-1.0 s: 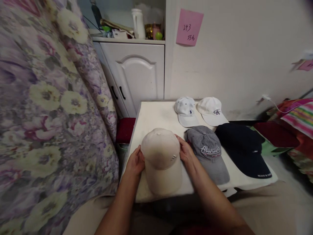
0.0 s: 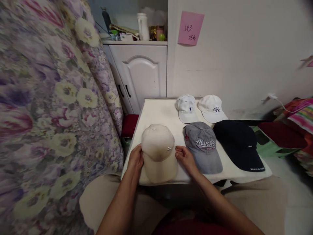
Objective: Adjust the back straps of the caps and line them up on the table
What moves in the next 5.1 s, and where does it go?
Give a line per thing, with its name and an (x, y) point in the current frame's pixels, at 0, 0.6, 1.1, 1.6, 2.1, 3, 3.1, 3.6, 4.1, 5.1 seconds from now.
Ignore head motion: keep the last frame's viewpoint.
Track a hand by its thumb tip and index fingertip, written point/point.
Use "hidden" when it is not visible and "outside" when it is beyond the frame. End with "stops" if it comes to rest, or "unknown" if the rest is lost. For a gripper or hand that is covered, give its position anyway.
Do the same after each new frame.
beige baseball cap: (158, 151) (159, 153) (159, 153) (158, 154) (157, 141) (163, 120) (162, 121) stops
left hand: (146, 145)/(145, 143) (144, 149)/(142, 146) (141, 183)/(139, 178) (154, 186)/(150, 183) (148, 161)/(141, 150) (161, 132)/(159, 129) (161, 134)/(159, 130) (160, 136)/(158, 134) (161, 138)/(158, 137) (161, 143)/(161, 142)
right hand: (176, 154)/(176, 148) (176, 156)/(176, 150) (176, 156)/(175, 151) (176, 156)/(175, 152) (177, 155)/(175, 151) (175, 154)/(175, 154) (175, 155)/(175, 155) (176, 155)/(175, 155) (177, 156)/(175, 155) (175, 159)/(173, 158)

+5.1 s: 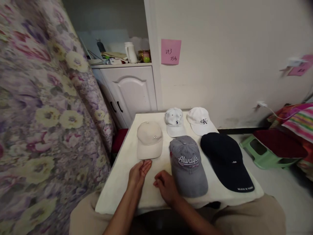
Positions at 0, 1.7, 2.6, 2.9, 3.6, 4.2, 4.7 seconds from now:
left hand: (145, 163)/(144, 161) (152, 174)/(155, 175) (157, 172)/(159, 172) (157, 171)/(160, 172) (157, 172)/(160, 173) (157, 173)/(160, 173) (164, 176)/(170, 181)

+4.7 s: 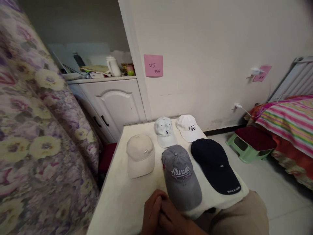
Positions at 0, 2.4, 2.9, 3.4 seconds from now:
left hand: (159, 197)/(166, 201) (178, 188)/(186, 176) (190, 198)/(188, 179) (192, 196)/(193, 187)

